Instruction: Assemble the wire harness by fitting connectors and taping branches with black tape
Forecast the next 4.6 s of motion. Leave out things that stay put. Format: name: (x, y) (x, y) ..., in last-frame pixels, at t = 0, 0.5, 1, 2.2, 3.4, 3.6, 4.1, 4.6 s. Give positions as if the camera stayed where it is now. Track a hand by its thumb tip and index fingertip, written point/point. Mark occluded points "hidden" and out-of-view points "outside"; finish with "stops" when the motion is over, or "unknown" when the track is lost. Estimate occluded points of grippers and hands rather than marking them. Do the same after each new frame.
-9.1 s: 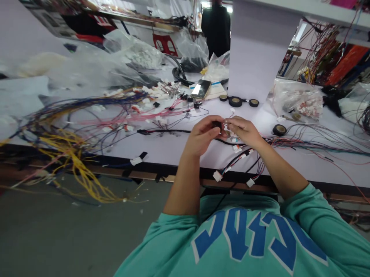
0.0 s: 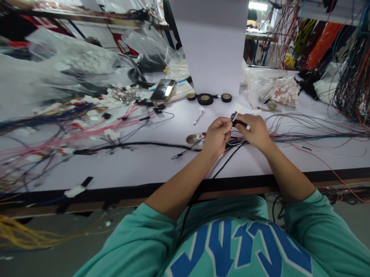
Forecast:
black tape roll: (242, 124) (232, 116) (228, 113) (233, 118) (229, 122) (229, 113) (246, 135) (233, 117)
left hand: (232, 123)/(230, 124) (237, 125)/(227, 117) (237, 128)/(232, 128) (234, 128)/(232, 132) (234, 128)/(230, 131) (233, 118)/(226, 117) (249, 149)/(240, 132) (237, 124)/(231, 120)
right hand: (238, 125)/(230, 122) (234, 122)/(229, 116) (231, 123)/(230, 125) (230, 120)/(236, 124) (228, 123)/(235, 122) (233, 119)/(238, 120) (237, 116)/(243, 120) (235, 120)/(239, 122)

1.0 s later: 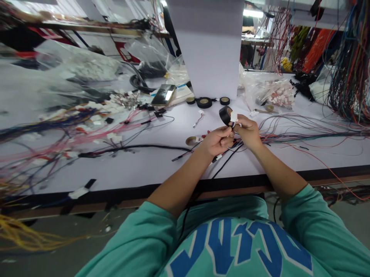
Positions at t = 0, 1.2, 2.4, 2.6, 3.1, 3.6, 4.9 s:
black tape roll: (226, 115) (231, 120) (227, 124) (227, 115) (244, 136) (231, 119) (236, 126)
left hand: (235, 129)/(230, 130) (231, 130)/(229, 133) (231, 129)/(228, 132) (230, 120)/(223, 119) (247, 149)/(238, 133) (234, 125)/(229, 122) (230, 124)/(226, 126)
right hand: (229, 124)/(228, 126) (228, 122)/(233, 125) (225, 125)/(232, 124) (230, 121)/(236, 121) (234, 118)/(241, 121) (233, 122)/(236, 123) (232, 128)/(229, 128)

